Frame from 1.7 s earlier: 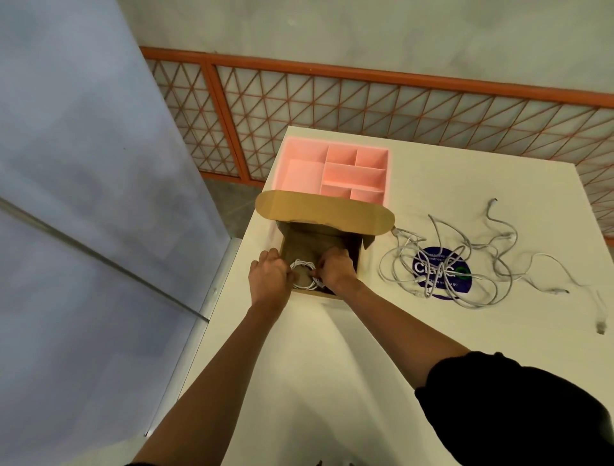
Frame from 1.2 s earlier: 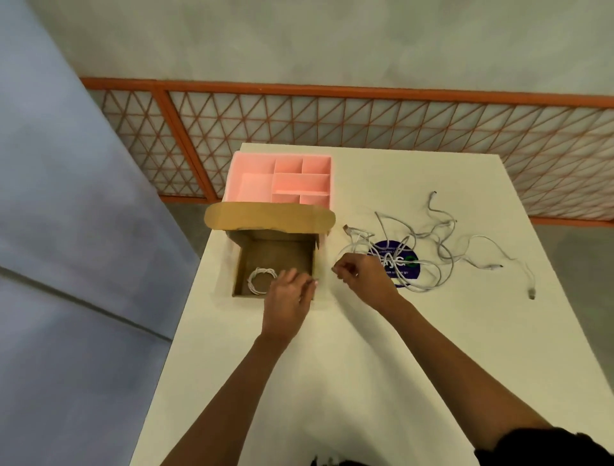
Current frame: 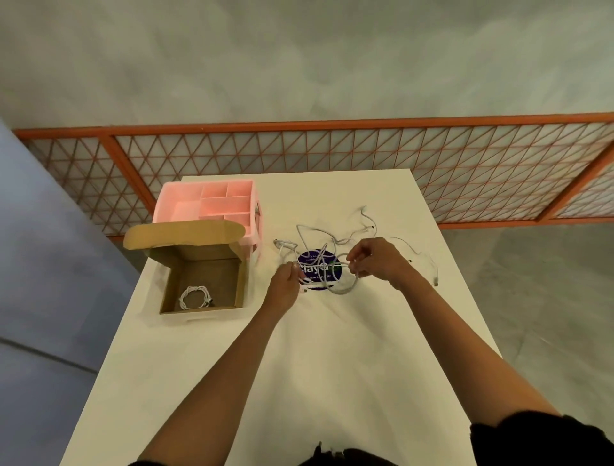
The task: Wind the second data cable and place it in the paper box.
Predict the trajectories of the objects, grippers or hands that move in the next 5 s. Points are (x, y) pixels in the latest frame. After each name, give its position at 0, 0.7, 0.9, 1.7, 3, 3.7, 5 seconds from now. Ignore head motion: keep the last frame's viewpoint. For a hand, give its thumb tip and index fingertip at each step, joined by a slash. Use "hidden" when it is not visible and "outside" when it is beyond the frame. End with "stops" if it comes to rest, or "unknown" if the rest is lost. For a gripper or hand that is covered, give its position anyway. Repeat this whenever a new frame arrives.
long white data cable: (331, 269) (330, 264) (316, 242) (292, 278) (305, 250) (309, 241) (311, 252)
left hand: (294, 265)/(303, 280) (305, 239)/(311, 262) (296, 234)/(306, 253) (289, 242)/(312, 251) (287, 232)/(285, 253) (283, 222)/(313, 221) (317, 237)/(332, 233)
right hand: (355, 271)/(350, 263) (323, 232)/(322, 239) (327, 227)/(328, 238) (290, 273)/(319, 305) (306, 221)/(324, 248) (330, 244)/(328, 260) (319, 218)/(323, 225)

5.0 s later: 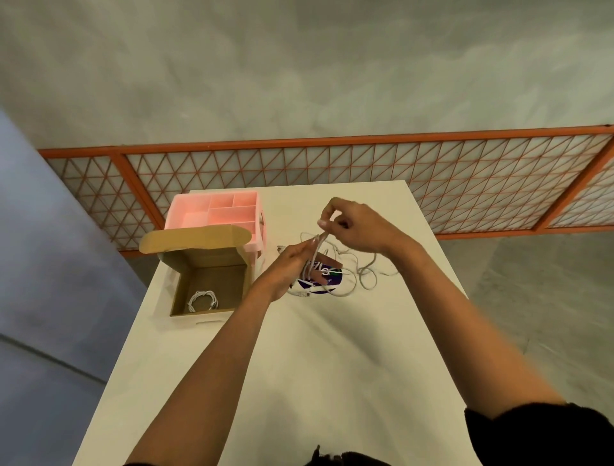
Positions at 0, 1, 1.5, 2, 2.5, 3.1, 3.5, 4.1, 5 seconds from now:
long white data cable: (313, 254) (320, 238) (321, 248) (324, 244) (309, 232) (304, 238) (320, 249) (327, 250) (325, 233)
left hand: (318, 238)/(332, 235) (304, 221)/(302, 242) (305, 227)/(306, 242) (318, 226)/(326, 238) (303, 208)/(320, 205) (303, 210)/(314, 206) (324, 231)/(336, 237) (323, 227)/(321, 246) (308, 215)/(321, 233)
right hand: (319, 219)/(323, 226) (327, 204)/(338, 231) (331, 212)/(330, 224) (338, 189)/(335, 204) (331, 246)/(332, 261) (314, 261)/(314, 277) (319, 218)/(325, 239) (330, 208)/(329, 221) (340, 206)/(338, 233)

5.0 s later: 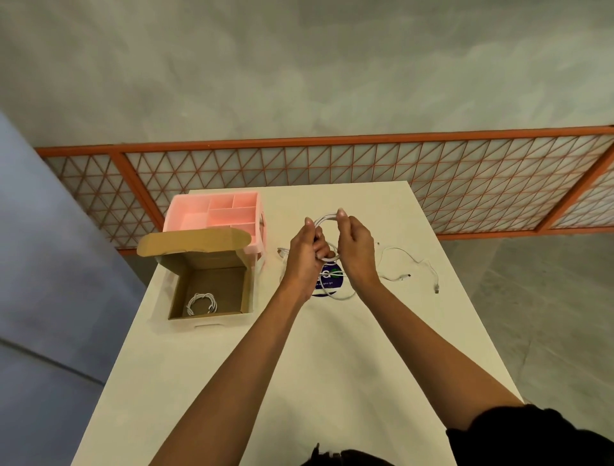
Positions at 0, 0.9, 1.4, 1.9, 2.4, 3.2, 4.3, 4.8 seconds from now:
long white data cable: (327, 237) (306, 237) (324, 255) (328, 259) (320, 255) (316, 256) (309, 253) (305, 257)
left hand: (309, 219)/(323, 238) (286, 214)/(288, 234) (314, 230)/(306, 251) (318, 233)/(317, 252) (303, 231)/(307, 252) (299, 238)/(301, 248) (298, 231)/(293, 253) (293, 235)/(296, 253)
right hand: (342, 209)/(340, 237) (354, 242)/(349, 243) (372, 214)/(362, 217) (331, 248)/(323, 250) (322, 263)/(328, 268) (334, 226)/(331, 235) (322, 253)/(315, 248) (317, 251)/(300, 249)

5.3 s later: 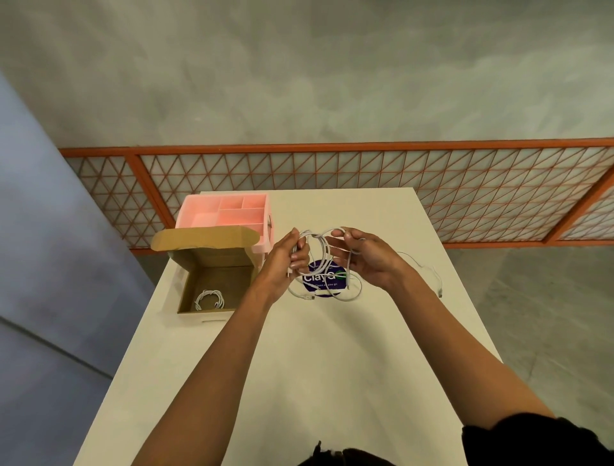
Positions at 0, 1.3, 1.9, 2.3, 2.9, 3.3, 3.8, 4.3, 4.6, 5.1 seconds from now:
long white data cable: (315, 252) (316, 257) (315, 258) (310, 255) (307, 251) (311, 255) (320, 260) (318, 254) (313, 253) (302, 249)
left hand: (299, 230)/(302, 248) (304, 229)/(303, 250) (303, 231)/(308, 248) (318, 240)/(315, 237) (310, 231)/(307, 234) (312, 242)/(312, 241) (327, 246)/(325, 247) (321, 239)/(317, 241) (317, 239)/(312, 241) (306, 234)/(300, 237)
right hand: (342, 235)/(331, 235) (320, 248)/(319, 251) (339, 230)/(329, 238) (352, 204)/(335, 226) (357, 234)/(350, 230) (337, 251)/(339, 246) (335, 257)/(338, 254) (323, 242)/(315, 252) (327, 260)/(326, 255) (339, 233)/(326, 237)

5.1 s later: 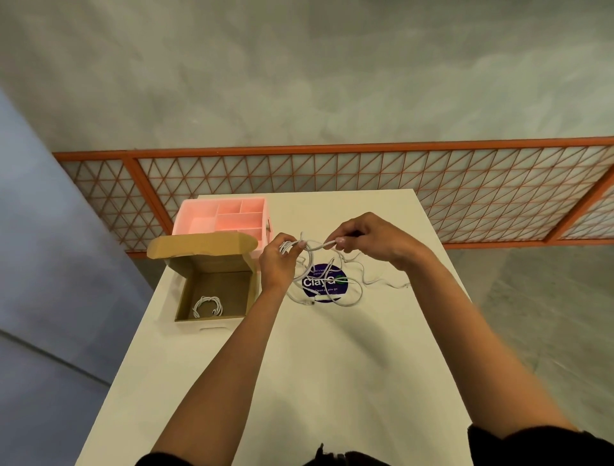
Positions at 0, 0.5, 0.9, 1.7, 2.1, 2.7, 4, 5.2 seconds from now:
long white data cable: (300, 256) (297, 255) (310, 252) (316, 254) (320, 250) (318, 255) (295, 250) (322, 257)
left hand: (305, 240)/(299, 243) (299, 238)/(293, 243) (299, 228)/(304, 241) (323, 246)/(322, 237) (326, 234)/(325, 227) (322, 239)/(319, 233) (293, 234)/(288, 235) (332, 246)/(331, 241)
right hand: (338, 240)/(325, 245) (348, 232)/(336, 238) (387, 212)/(376, 210) (395, 219)/(385, 212) (363, 250)/(356, 249) (330, 247)/(320, 251) (345, 237)/(326, 243) (383, 222)/(372, 224)

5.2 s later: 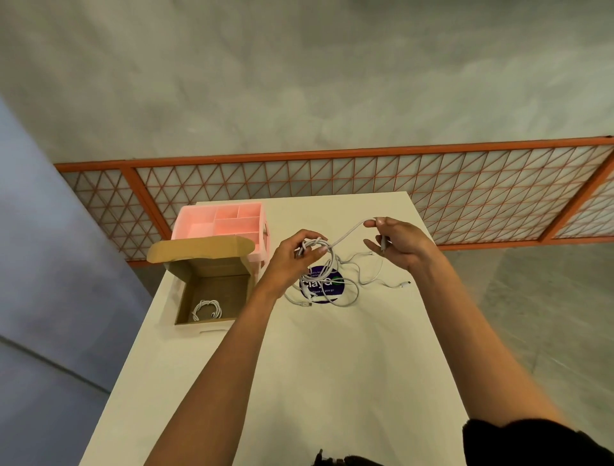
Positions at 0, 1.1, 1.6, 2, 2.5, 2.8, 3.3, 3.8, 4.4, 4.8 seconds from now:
long white data cable: (318, 258) (320, 262) (316, 257) (306, 259) (301, 257) (303, 259) (310, 263) (321, 262) stops
left hand: (326, 246)/(325, 242) (327, 246)/(326, 244) (324, 245)/(319, 243) (310, 243)/(304, 244) (305, 242)/(300, 242) (305, 243)/(298, 247) (321, 254)/(322, 248) (330, 248)/(325, 244) (325, 244)/(320, 237) (318, 241)/(322, 241)
right hand: (375, 222)/(364, 224) (338, 251)/(340, 245) (321, 265)/(322, 254) (331, 268)/(320, 266) (340, 262)/(324, 260) (356, 261)/(340, 254) (353, 257)/(346, 254) (345, 244)/(344, 245) (320, 253)/(315, 258) (337, 260)/(324, 257)

